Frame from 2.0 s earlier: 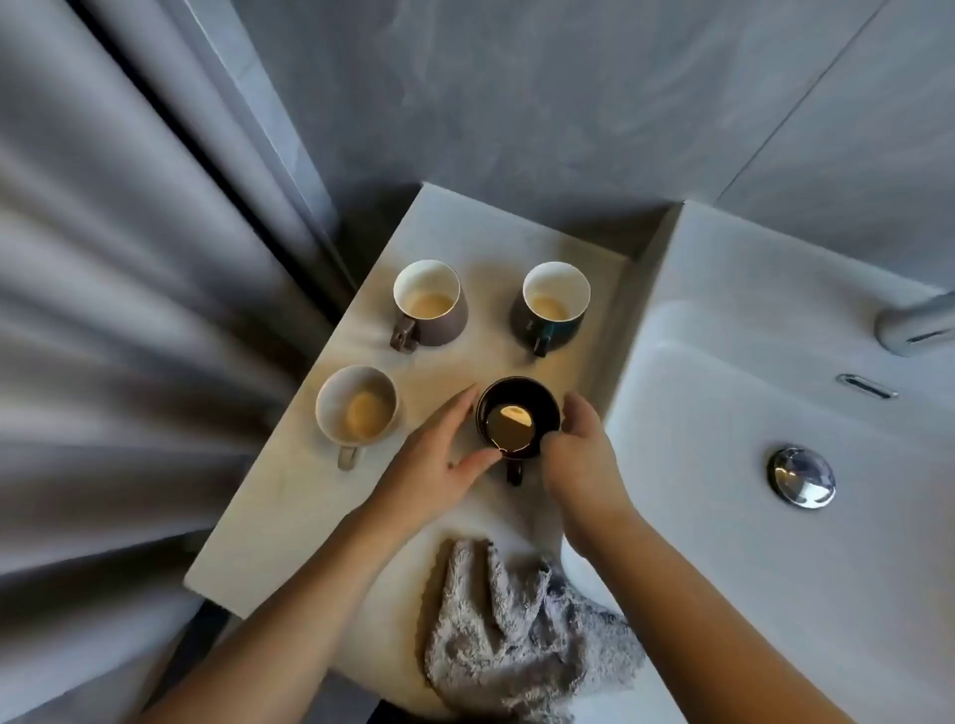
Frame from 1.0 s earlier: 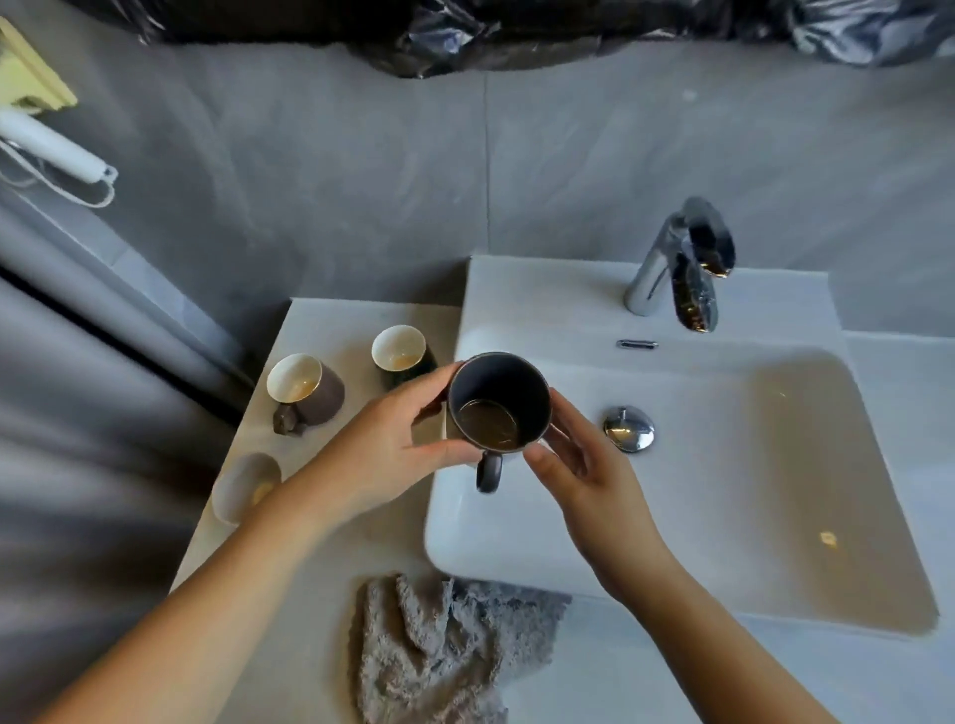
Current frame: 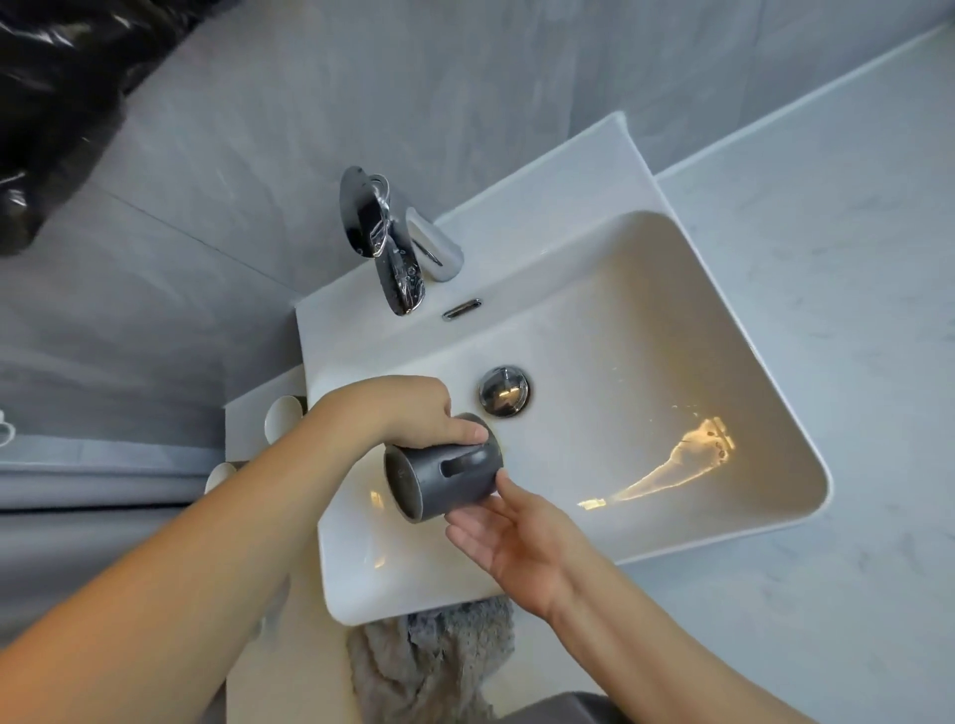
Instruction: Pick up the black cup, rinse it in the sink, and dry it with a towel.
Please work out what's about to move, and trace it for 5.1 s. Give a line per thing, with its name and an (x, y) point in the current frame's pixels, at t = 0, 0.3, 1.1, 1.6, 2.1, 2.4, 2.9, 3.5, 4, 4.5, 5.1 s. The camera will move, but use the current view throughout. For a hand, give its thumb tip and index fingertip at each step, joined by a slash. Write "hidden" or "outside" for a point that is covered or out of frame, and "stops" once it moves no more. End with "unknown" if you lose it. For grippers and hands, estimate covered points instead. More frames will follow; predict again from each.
black cup: (443, 470) (454, 455) (436, 389) (467, 362) (453, 342) (446, 359) (453, 366) (476, 355) (479, 367) (487, 377) (468, 410)
chrome faucet lever: (363, 212) (363, 212) (363, 212) (363, 212) (361, 195) (366, 197) (356, 193) stops
left hand: (487, 429)/(429, 441) (449, 459)/(441, 396) (451, 422)/(413, 355) (376, 296)/(322, 229) (362, 216)/(349, 212) (368, 241)/(346, 162) (436, 416)/(484, 380) (467, 416)/(490, 406) (447, 429)/(510, 384) (441, 422)/(490, 384) (414, 400)/(462, 396)
right hand: (491, 475)/(460, 494) (494, 443)/(487, 436) (493, 400)/(484, 424) (515, 368)/(515, 413) (490, 354)/(501, 402) (488, 365)/(486, 412) (486, 378)/(522, 409) (511, 360)/(549, 386) (516, 368)/(556, 387) (524, 363)/(551, 387) (496, 378)/(521, 399)

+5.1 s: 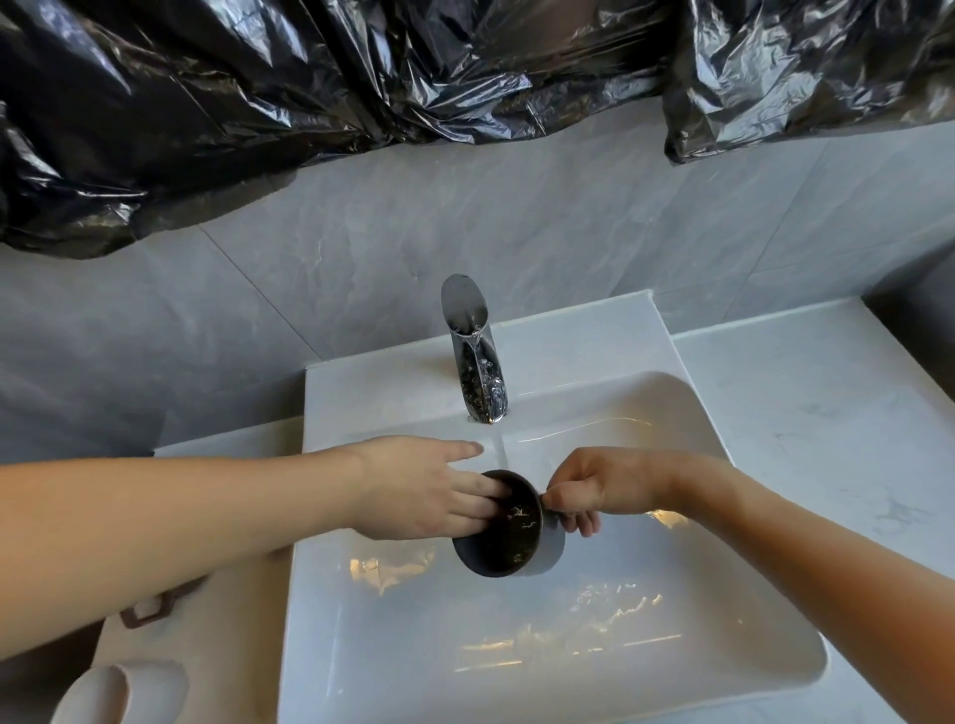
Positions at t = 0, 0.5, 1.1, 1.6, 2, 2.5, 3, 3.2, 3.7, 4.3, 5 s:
black cup: (510, 524) (504, 478) (514, 488) (511, 493) (494, 483) (503, 476) (504, 486) (505, 475) (498, 478) (533, 469) (507, 484)
left hand: (444, 500)/(490, 504) (451, 497)/(513, 466) (441, 495)/(475, 478) (519, 460)/(518, 471) (512, 471)/(497, 443) (518, 479)/(483, 418) (511, 491)/(488, 457) (508, 471)/(483, 451) (514, 475)/(466, 452) (521, 477)/(508, 441) (483, 464)/(489, 463)
right hand: (547, 498)/(564, 523) (533, 479)/(555, 505) (547, 501)/(575, 517) (551, 527)/(562, 515) (540, 516)/(545, 506) (557, 475)/(551, 469) (541, 472)/(536, 455) (544, 440)/(533, 448) (531, 445)/(520, 461) (554, 454)/(549, 462) (535, 467)/(537, 475)

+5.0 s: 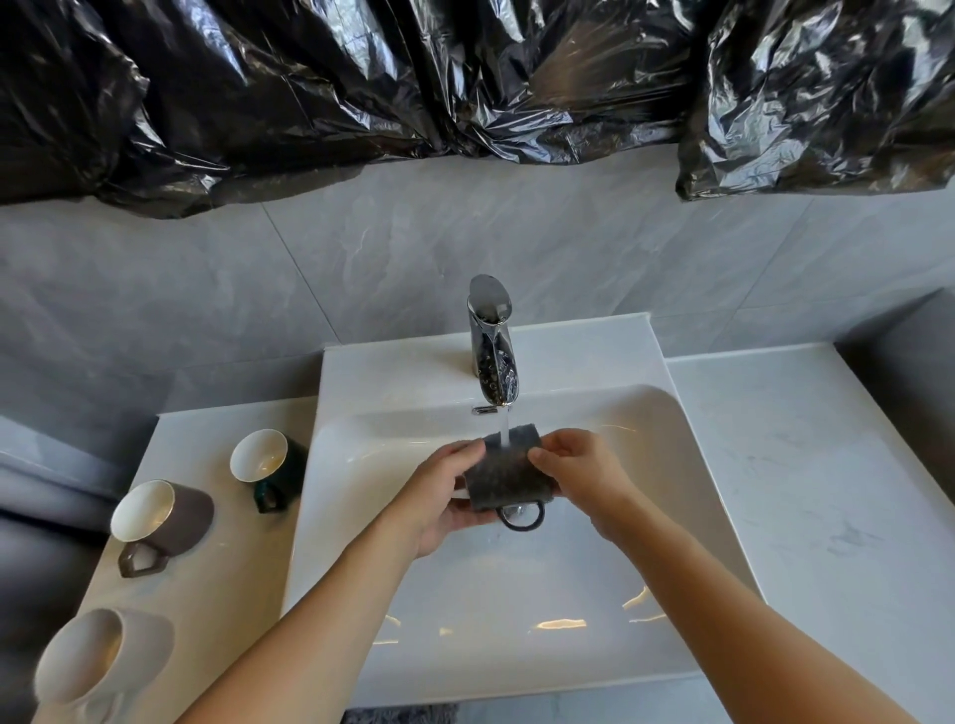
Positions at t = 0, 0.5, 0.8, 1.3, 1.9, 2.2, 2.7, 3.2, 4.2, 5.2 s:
black cup: (507, 470) (508, 467) (511, 465) (517, 475) (519, 471) (525, 468) (491, 489) (493, 513) (494, 561) (494, 585)
left hand: (488, 448)/(492, 450) (491, 452)/(484, 440) (498, 460)/(489, 444) (503, 482)/(489, 435) (473, 393)/(500, 338) (485, 418)/(479, 356) (481, 478)/(475, 463) (487, 497)/(491, 482) (483, 528)/(497, 534) outside
right hand: (535, 457)/(535, 464) (539, 462)/(531, 468) (541, 460)/(531, 467) (546, 462)/(536, 469) (542, 458)/(531, 461) (551, 462)/(543, 469) (520, 493)/(506, 495) (563, 504)/(561, 476) (525, 593)/(541, 602) (528, 605)/(527, 617)

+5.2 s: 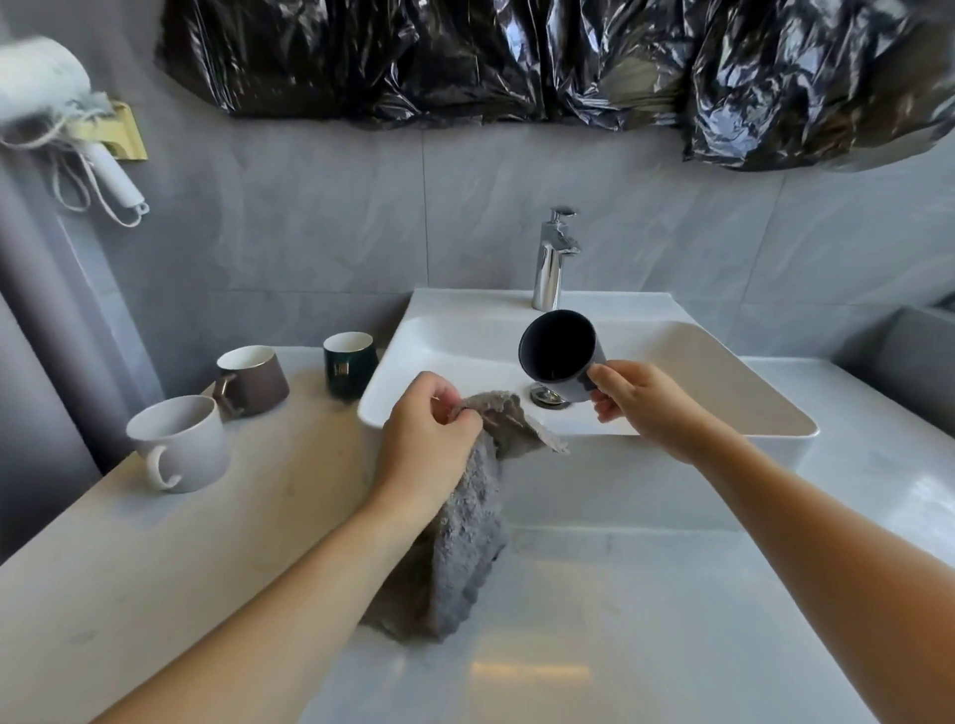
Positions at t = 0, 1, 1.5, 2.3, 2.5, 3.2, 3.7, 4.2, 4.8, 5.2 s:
black cup: (561, 354) (559, 352) (584, 317) (626, 358) (632, 360) (640, 346) (634, 359) (639, 352) (634, 368) (631, 365)
gray fluffy towel: (455, 522) (478, 488) (484, 448) (545, 464) (551, 468) (592, 461) (572, 472) (559, 463) (540, 447) (529, 441)
left hand: (469, 412)/(459, 410) (525, 402)/(550, 381) (563, 342)/(560, 357) (607, 421)/(625, 400) (616, 411)/(642, 390) (674, 399)/(695, 394) (628, 407)/(665, 385) (623, 392)/(654, 369) (595, 387)/(637, 388) (589, 374)/(613, 381)
right hand: (589, 368)/(585, 400) (588, 375)/(600, 409) (609, 326)/(605, 340) (647, 338)/(634, 335) (665, 343)/(642, 325) (667, 333)/(655, 328) (662, 333)/(650, 325) (667, 330)/(655, 324) (650, 339)/(645, 332) (651, 339)/(641, 339)

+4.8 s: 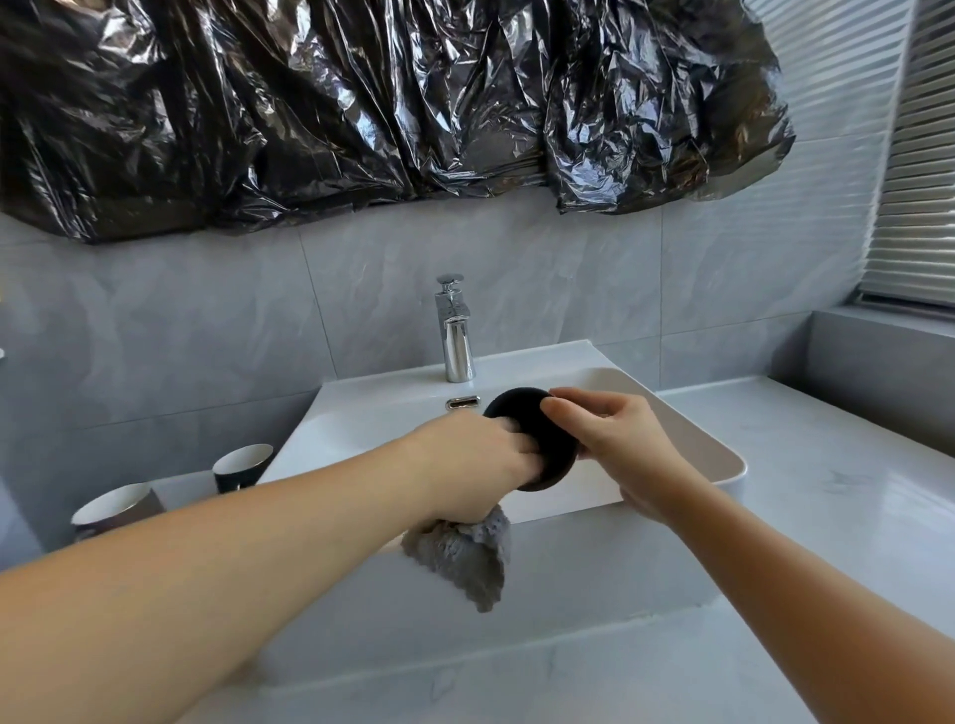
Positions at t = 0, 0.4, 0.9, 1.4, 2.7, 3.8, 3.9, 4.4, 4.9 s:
black cup: (533, 437) (525, 435) (526, 437) (522, 446) (522, 428) (527, 443) (520, 453) stops
gray fluffy towel: (463, 546) (443, 543) (433, 517) (420, 502) (520, 492) (433, 505) (436, 504) (434, 503) (433, 515)
left hand: (493, 468)/(544, 459) (481, 455)/(514, 456) (463, 430)/(468, 450) (469, 432)/(471, 445) (523, 494)/(533, 474) (478, 453)/(486, 461) (481, 467)/(482, 470) (459, 447)/(463, 456) (460, 477)/(493, 478)
right hand: (539, 402)/(539, 394) (540, 402)/(529, 404) (533, 405)/(521, 405) (528, 414)/(514, 417) (538, 401)/(527, 416) (533, 407)/(529, 429) (527, 415)/(523, 437) stops

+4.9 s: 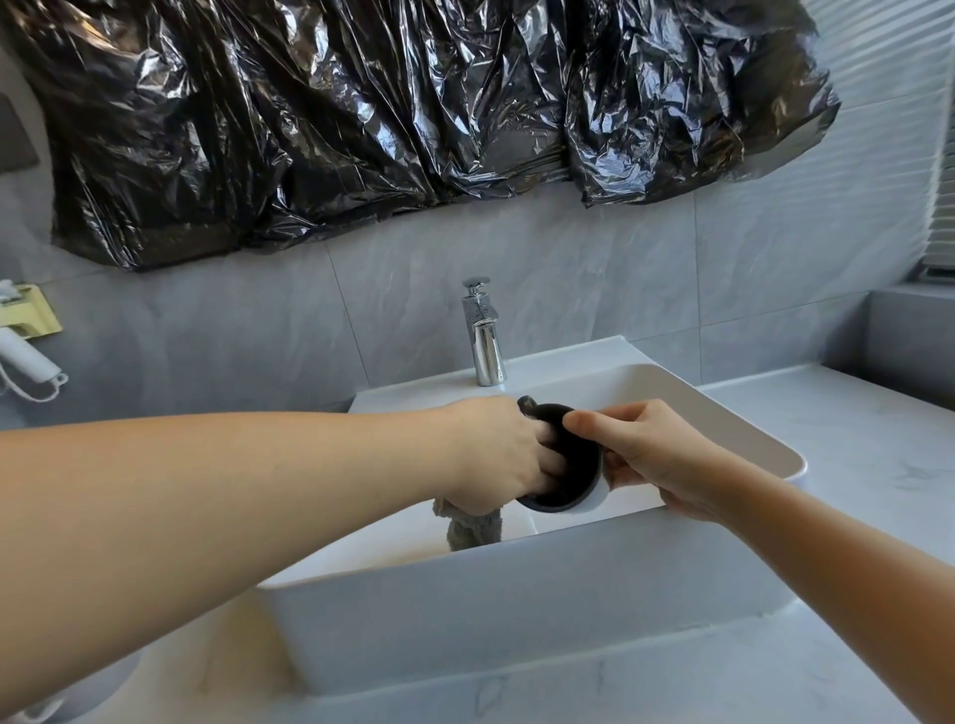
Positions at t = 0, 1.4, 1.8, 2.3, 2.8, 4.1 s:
black cup: (561, 457) (483, 446) (481, 457) (495, 443) (522, 439) (542, 436)
gray fluffy towel: (472, 522) (404, 524) (404, 546) (429, 533) (447, 473) (476, 512)
left hand: (497, 483)/(531, 483) (445, 419)/(411, 450) (428, 431)/(368, 462) (431, 442)/(435, 435) (469, 365)/(446, 367) (474, 429)/(483, 414)
right hand: (562, 420)/(554, 439) (509, 414)/(519, 385) (506, 452)/(521, 383) (495, 485)/(524, 414) (517, 501)/(542, 392) (519, 495)/(558, 392)

